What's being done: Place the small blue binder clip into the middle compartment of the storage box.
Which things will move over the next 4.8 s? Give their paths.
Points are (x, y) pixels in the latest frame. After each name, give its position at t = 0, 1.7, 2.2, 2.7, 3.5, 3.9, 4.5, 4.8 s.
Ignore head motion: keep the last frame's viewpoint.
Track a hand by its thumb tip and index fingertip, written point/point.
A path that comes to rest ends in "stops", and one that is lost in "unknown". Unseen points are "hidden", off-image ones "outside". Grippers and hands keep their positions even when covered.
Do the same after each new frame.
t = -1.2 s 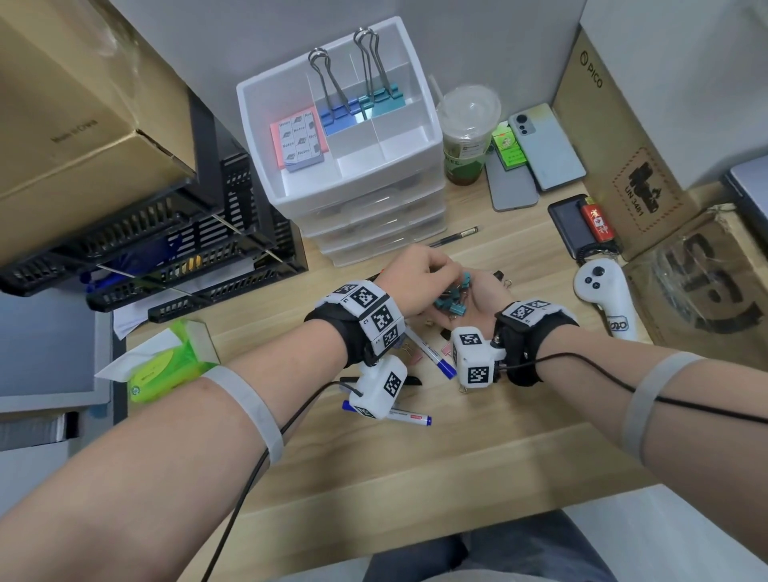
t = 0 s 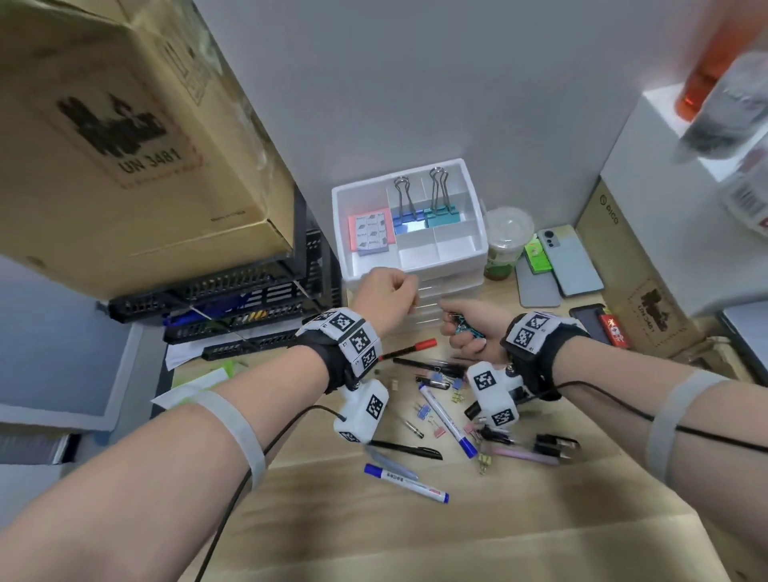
small teal-blue binder clips: (464, 326) hidden hidden (396, 201) stops
left hand: (411, 278)/(413, 307) (338, 239)/(332, 230) (339, 241)/(332, 230) (338, 239)/(332, 232) (356, 330)/(351, 343) (393, 428)/(385, 429) (401, 431)/(402, 424) (421, 408)/(415, 399)

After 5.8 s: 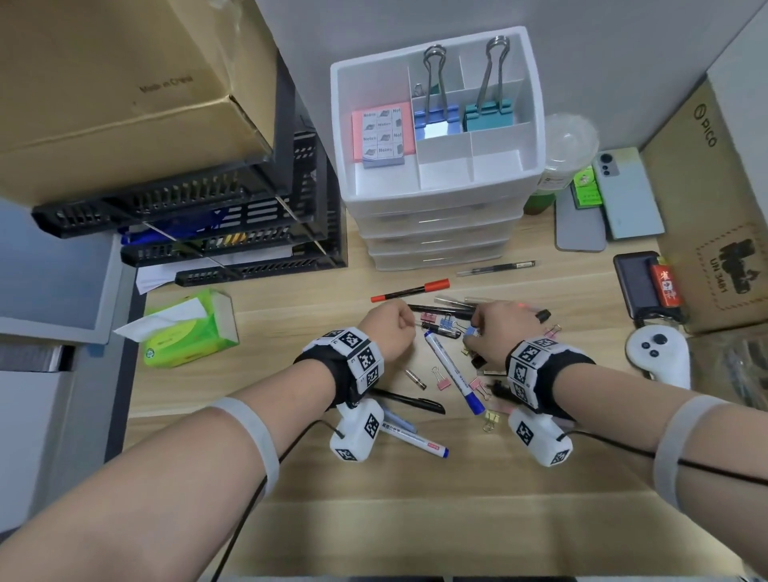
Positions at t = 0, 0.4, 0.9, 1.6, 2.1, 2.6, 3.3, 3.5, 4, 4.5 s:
small blue binder clips: (469, 331) hidden hidden (493, 300) (476, 314) (503, 210) (437, 167) stops
left hand: (407, 328)/(415, 324) (448, 318)/(449, 312) (453, 317)/(449, 329) (498, 284)/(488, 290) (480, 269)/(485, 281) (363, 137)/(371, 154) (349, 180)/(340, 167) (348, 192)/(344, 185) (332, 245)/(333, 254) (343, 272)/(338, 282)
right hand: (467, 333)/(474, 326) (479, 320)/(485, 322) (544, 319)/(527, 311) (468, 284)/(451, 287) (457, 286)/(452, 303) (491, 196)/(483, 198) (440, 127)/(444, 137) (458, 151)/(450, 139) (467, 178)/(441, 136) (472, 175)/(438, 132)

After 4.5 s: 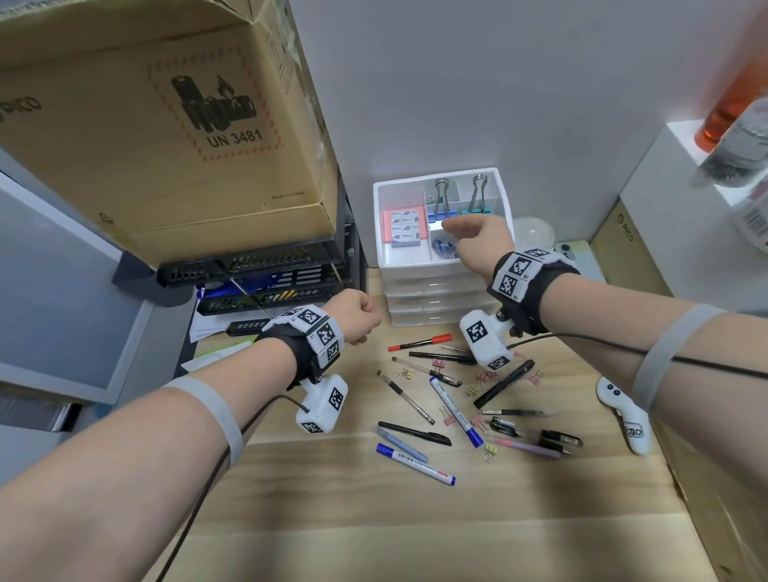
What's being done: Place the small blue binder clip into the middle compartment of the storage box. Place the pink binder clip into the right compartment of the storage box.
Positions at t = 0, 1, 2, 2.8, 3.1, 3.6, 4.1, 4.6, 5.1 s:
small pink binder clips: (486, 378) (486, 378) (486, 378) (486, 378) (486, 378) (497, 389) (503, 379) (507, 369) (512, 360)
left hand: (377, 316)/(373, 322) (442, 420)/(441, 408) (452, 421)/(444, 410) (450, 375)/(443, 386) (442, 371)/(436, 368) (452, 360)/(433, 367) (447, 356)/(438, 349) (431, 343)/(426, 353) (392, 367)/(399, 369)
right hand: (467, 252)/(444, 226) (533, 377)/(539, 373) (483, 419)/(480, 416) (484, 422)/(493, 415) (473, 421)/(486, 416) (492, 376)/(493, 380) (492, 369)/(496, 369) (480, 375)/(500, 377) (509, 349)/(500, 353)

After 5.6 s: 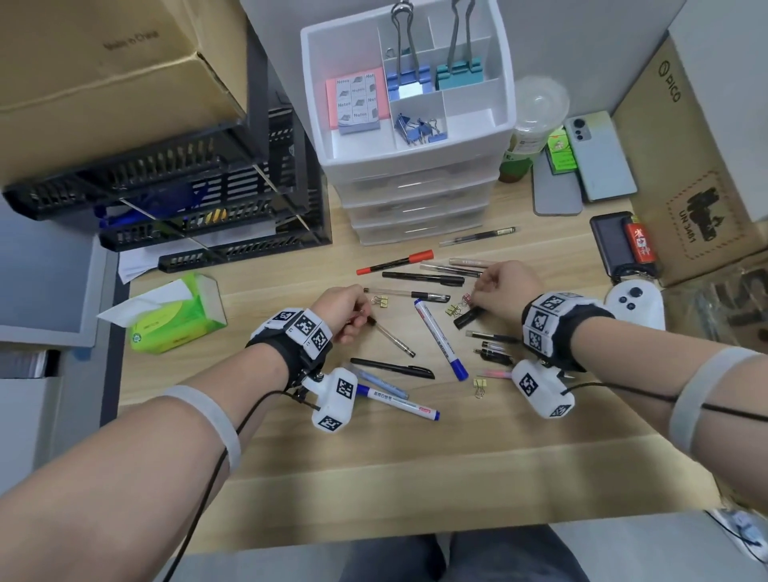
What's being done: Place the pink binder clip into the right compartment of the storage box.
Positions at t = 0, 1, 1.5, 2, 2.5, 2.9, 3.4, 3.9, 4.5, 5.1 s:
small pink binder clips: hidden hidden hidden (455, 321) (449, 307) (458, 288) hidden hidden (462, 30) (453, 48)
left hand: (363, 302)/(366, 312) (352, 317)/(359, 328) (363, 316)/(372, 326) (444, 279)/(456, 280) (465, 271)/(483, 284) (414, 215)/(421, 233) (316, 68)/(310, 84) (328, 85)/(294, 84) (322, 108)/(311, 107) (334, 120)/(311, 126)
right hand: (470, 297)/(476, 296) (455, 301)/(468, 306) (454, 305)/(469, 311) (450, 312)/(448, 314) (448, 285)/(439, 281) (445, 266)/(447, 279) (476, 50)/(486, 54) outside outside outside

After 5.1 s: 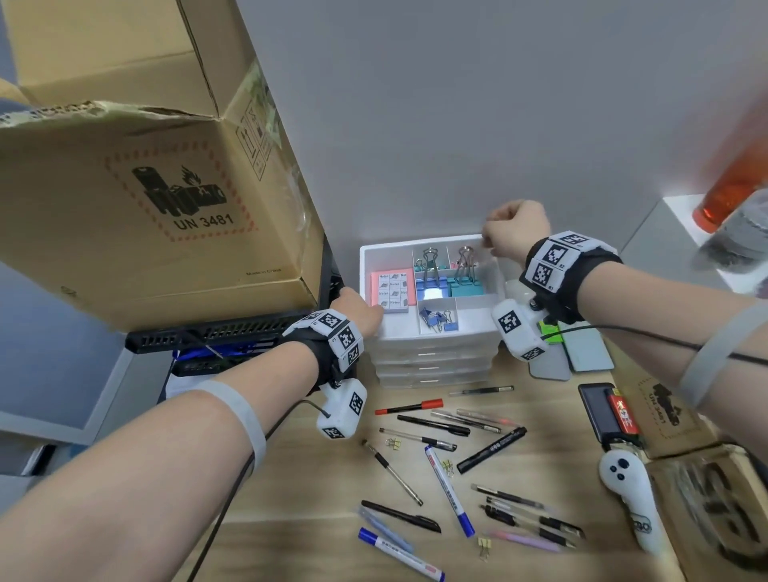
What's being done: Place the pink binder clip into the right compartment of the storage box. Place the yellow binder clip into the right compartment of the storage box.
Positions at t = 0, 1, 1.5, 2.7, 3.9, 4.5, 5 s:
small yellow binder clips: (448, 466) (448, 466) (448, 466) (444, 455) hidden (473, 320) (473, 320)
left hand: (377, 306)/(357, 304) (389, 445)/(387, 432) (398, 445)/(398, 448) (412, 438)/(407, 448) (381, 335)/(379, 316) (378, 353)/(376, 327) (376, 373)/(368, 378)
right hand: (491, 231)/(485, 226) (476, 557)/(491, 539) (471, 525)/(472, 519) (446, 450)/(440, 448) (481, 308)/(467, 308) (488, 310)/(473, 302) (482, 330)/(479, 331)

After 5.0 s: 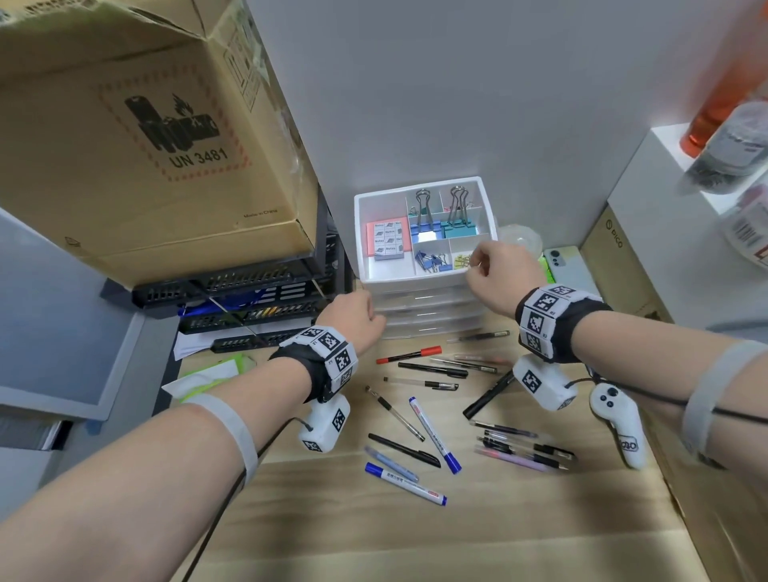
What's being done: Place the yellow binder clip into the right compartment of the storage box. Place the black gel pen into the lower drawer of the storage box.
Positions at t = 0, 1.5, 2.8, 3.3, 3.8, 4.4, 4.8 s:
black capped gel pen: (404, 450) (404, 450) (415, 453) (413, 449) (416, 455) (414, 475) (429, 436)
bunch of black gel pens: (522, 446) (522, 446) (494, 431) (500, 418) (502, 424) (497, 447) (489, 409)
left hand: (374, 315)/(368, 320) (360, 290)/(355, 307) (382, 448)/(388, 438) (385, 450)/(387, 450) (386, 455)/(390, 455) (383, 470)/(385, 468) (400, 451)/(399, 448)
right hand: (475, 267)/(473, 269) (454, 370)/(449, 374) (509, 438)/(506, 433) (518, 417)/(515, 417) (507, 427)/(516, 424) (511, 454)/(507, 447) (479, 411)/(487, 412)

